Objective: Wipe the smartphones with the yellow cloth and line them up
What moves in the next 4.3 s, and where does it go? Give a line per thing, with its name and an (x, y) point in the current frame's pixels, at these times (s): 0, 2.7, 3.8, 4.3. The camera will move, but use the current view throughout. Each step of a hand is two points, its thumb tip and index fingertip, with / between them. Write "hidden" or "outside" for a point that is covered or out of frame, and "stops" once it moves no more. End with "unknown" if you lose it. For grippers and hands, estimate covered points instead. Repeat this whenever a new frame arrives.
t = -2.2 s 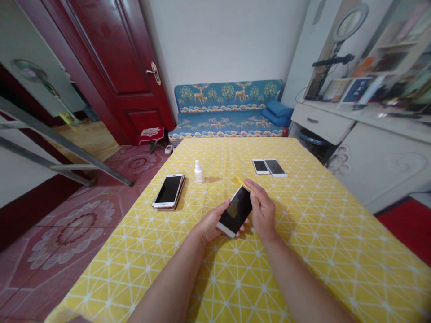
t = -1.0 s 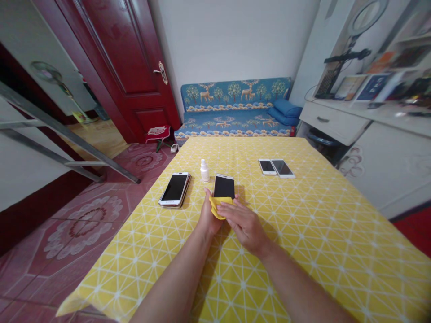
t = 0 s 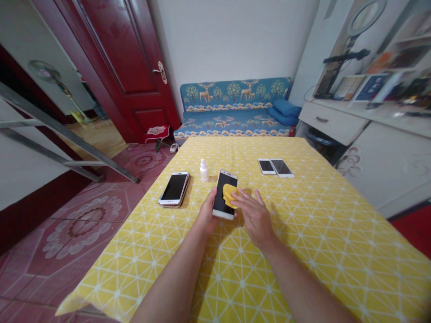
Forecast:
yellow cloth: (230, 195) (225, 196) (212, 216) (241, 199)
smartphone with white back: (225, 195) hidden (215, 195) (213, 192)
right hand: (243, 207)/(229, 203) (242, 208)/(229, 196) (231, 223)/(213, 221) (226, 216)/(224, 197)

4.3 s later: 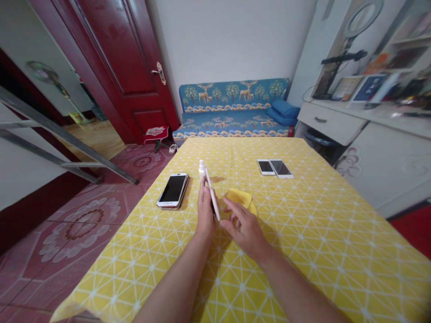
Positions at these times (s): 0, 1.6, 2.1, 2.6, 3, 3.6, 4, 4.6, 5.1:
yellow cloth: (240, 200) (243, 201) (236, 199) (235, 199) (235, 198) (244, 199) (262, 193) (259, 184) (245, 184)
smartphone with white back: (212, 194) hidden (298, 170) stops
white smartphone with pink back: (172, 189) (172, 189) (172, 189) (176, 187) (179, 188) (224, 186) (242, 203) (253, 213) (249, 220)
left hand: (207, 188)/(210, 181) (239, 203)/(241, 199) (202, 188)/(204, 181) (184, 193)/(167, 185) (188, 197)/(169, 186) (229, 197)/(225, 198) (247, 212)/(248, 199) (257, 225)/(255, 207) (257, 226)/(255, 209)

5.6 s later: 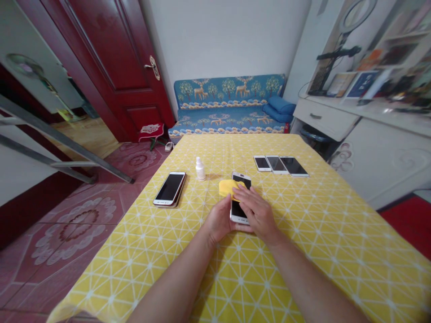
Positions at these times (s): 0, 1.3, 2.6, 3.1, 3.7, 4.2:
yellow cloth: (228, 188) (242, 194) (236, 199) (254, 192) (268, 183) (256, 196)
white smartphone with pink back: (240, 199) (246, 204) (222, 186) (239, 201) (250, 209) (237, 194)
left hand: (232, 194)/(244, 196) (236, 196)/(249, 204) (218, 187)/(228, 184) (234, 195)/(238, 192) (245, 208)/(250, 218) (238, 199)/(237, 199)
right hand: (243, 204)/(232, 196) (248, 196)/(243, 184) (244, 202)/(235, 193) (260, 195)/(255, 185) (269, 189)/(268, 182) (261, 196)/(257, 194)

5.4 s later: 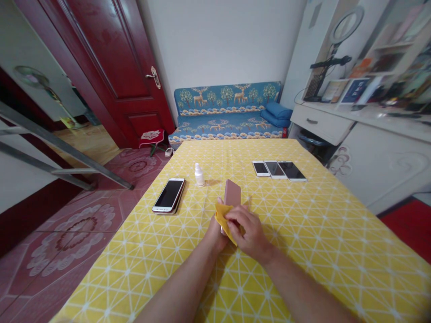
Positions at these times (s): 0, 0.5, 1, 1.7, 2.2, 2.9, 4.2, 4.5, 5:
yellow cloth: (224, 218) (255, 197) (237, 215) stops
white smartphone with pink back: (232, 199) (243, 228) (219, 203) (270, 193) (268, 191) (265, 185) (263, 178) (266, 187) (281, 193)
left hand: (227, 199)/(238, 209) (245, 212)/(259, 232) (221, 196)/(222, 191) (230, 200)/(226, 190) (231, 203)/(229, 194) (231, 203)/(229, 195) (177, 197)/(164, 193) stops
right hand: (231, 222)/(225, 221) (261, 198)/(258, 193) (247, 204)/(237, 200) (276, 193)/(278, 195) (264, 198)/(272, 193) (264, 197)/(272, 190) (261, 190)/(272, 181) (269, 201)/(278, 196) (278, 206)/(295, 203)

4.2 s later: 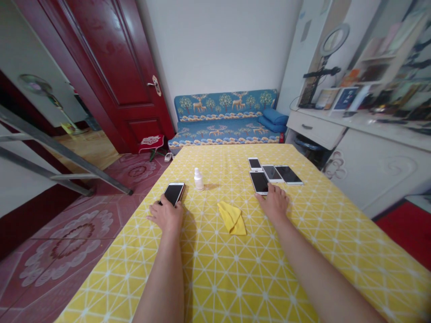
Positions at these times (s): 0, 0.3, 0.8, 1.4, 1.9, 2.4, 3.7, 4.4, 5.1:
yellow cloth: (232, 218) (232, 218) (232, 218) (232, 218) (232, 218) (232, 218) (232, 218) (236, 200) (251, 186)
white smartphone with pink back: (260, 182) (263, 191) (277, 197) (274, 187) (275, 189) (306, 206) (263, 183) stops
white smartphone in red case: (172, 196) (172, 194) (172, 195) (172, 195) (173, 194) (173, 195) (166, 190) (204, 189) (217, 195)
left hand: (177, 201)/(163, 197) (177, 201)/(164, 197) (177, 202)/(165, 197) (177, 201)/(165, 197) (178, 201)/(165, 197) (178, 202)/(166, 197) (176, 194)/(150, 193) (207, 196)/(215, 191) (222, 202)/(219, 202)
right hand: (259, 194)/(269, 185) (266, 205)/(275, 199) (275, 210)/(291, 206) (274, 199)/(287, 195) (276, 202)/(288, 199) (305, 220)/(321, 221) (255, 197)/(258, 190) (243, 201)/(240, 196) (256, 186)/(253, 188)

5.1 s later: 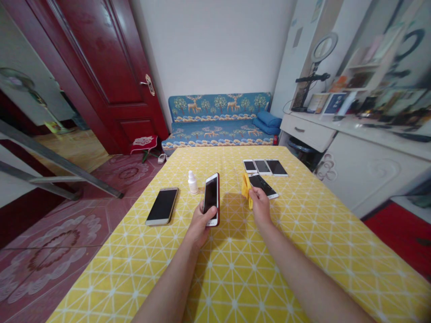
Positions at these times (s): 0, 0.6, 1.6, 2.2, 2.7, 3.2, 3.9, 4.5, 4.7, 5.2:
yellow cloth: (246, 189) (264, 190) (263, 193) (242, 201) (213, 212) (243, 190) (226, 202) (236, 192) (249, 190) (221, 209)
white smartphone in red case: (211, 199) (212, 201) (215, 201) (225, 207) (221, 201) (233, 215) (232, 218) (231, 222) (235, 219) (219, 198)
left hand: (217, 207)/(213, 206) (215, 204)/(217, 199) (209, 201)/(220, 199) (216, 204)/(234, 208) (217, 209)/(224, 210) (224, 211)/(242, 217) (224, 211)/(238, 223) (224, 210)/(241, 221) (229, 216)/(241, 214) (213, 203)/(223, 203)
right hand: (251, 189)/(248, 191) (265, 194)/(264, 194) (267, 193)/(267, 197) (246, 201)/(243, 198) (223, 221)/(213, 218) (248, 199)/(243, 190) (237, 214)/(224, 207) (244, 205)/(234, 193) (252, 200)/(246, 188) (232, 218)/(220, 212)

